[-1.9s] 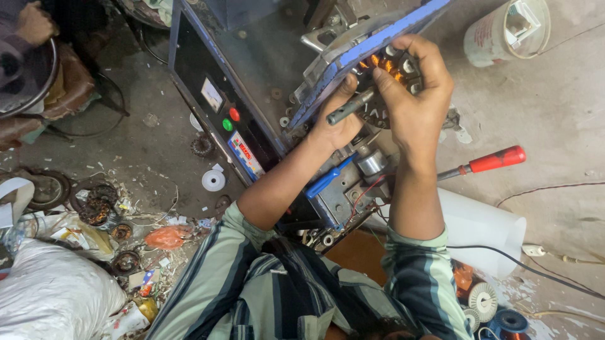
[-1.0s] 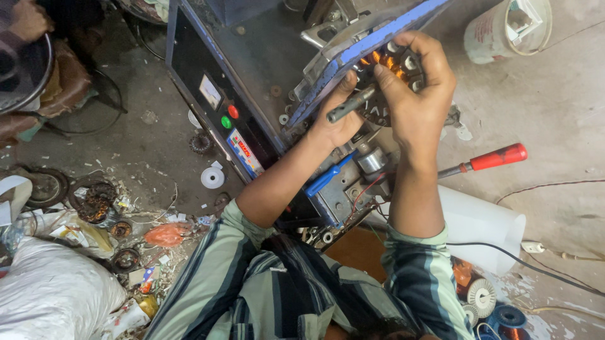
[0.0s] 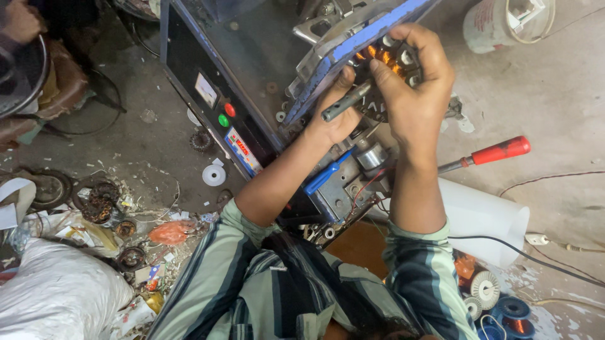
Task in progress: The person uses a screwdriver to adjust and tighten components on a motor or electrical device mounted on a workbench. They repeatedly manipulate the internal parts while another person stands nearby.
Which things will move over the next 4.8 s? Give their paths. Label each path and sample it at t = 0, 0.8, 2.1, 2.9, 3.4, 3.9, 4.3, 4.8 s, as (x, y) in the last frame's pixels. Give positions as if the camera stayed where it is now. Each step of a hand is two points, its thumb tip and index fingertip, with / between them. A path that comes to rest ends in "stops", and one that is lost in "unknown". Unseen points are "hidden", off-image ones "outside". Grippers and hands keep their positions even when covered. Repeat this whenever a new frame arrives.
round motor stator with copper coils and shaft: (381, 79) (382, 79) (385, 79) (397, 76) (403, 71) (405, 69) (400, 70) (397, 71)
left hand: (345, 70)/(368, 57) (349, 70)/(372, 59) (348, 69)/(371, 55) outside unknown
right hand: (376, 65)/(395, 37) (378, 64)/(397, 37) (379, 65)/(398, 36) (389, 63)/(411, 31) (395, 62)/(418, 28) (396, 60)/(418, 27) (392, 62)/(414, 28) (390, 61)/(411, 27)

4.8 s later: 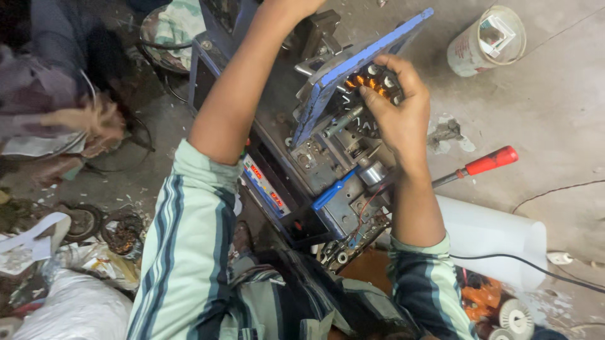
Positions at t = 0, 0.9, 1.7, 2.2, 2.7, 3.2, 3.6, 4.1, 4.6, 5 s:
round motor stator with copper coils and shaft: (371, 99) (371, 104) (376, 138) (377, 136) (375, 134) (370, 132) (387, 122) (383, 120) (378, 119) (379, 118)
left hand: outside (357, 127)/(343, 94) (358, 137)/(354, 135) (351, 136)/(352, 128) (357, 135)/(357, 129) (354, 133)/(357, 125) (358, 135)/(350, 106) (340, 127)/(349, 122) (348, 140)/(343, 119) (281, 98)/(276, 96)
right hand: (364, 92)/(377, 64) (371, 103)/(382, 73) (369, 152)/(382, 124) (373, 145)/(384, 121) (372, 143)/(383, 119) (367, 138)/(380, 117) (387, 118)/(405, 92) (379, 114)/(401, 88) (375, 112)/(393, 91) (377, 109)/(390, 92)

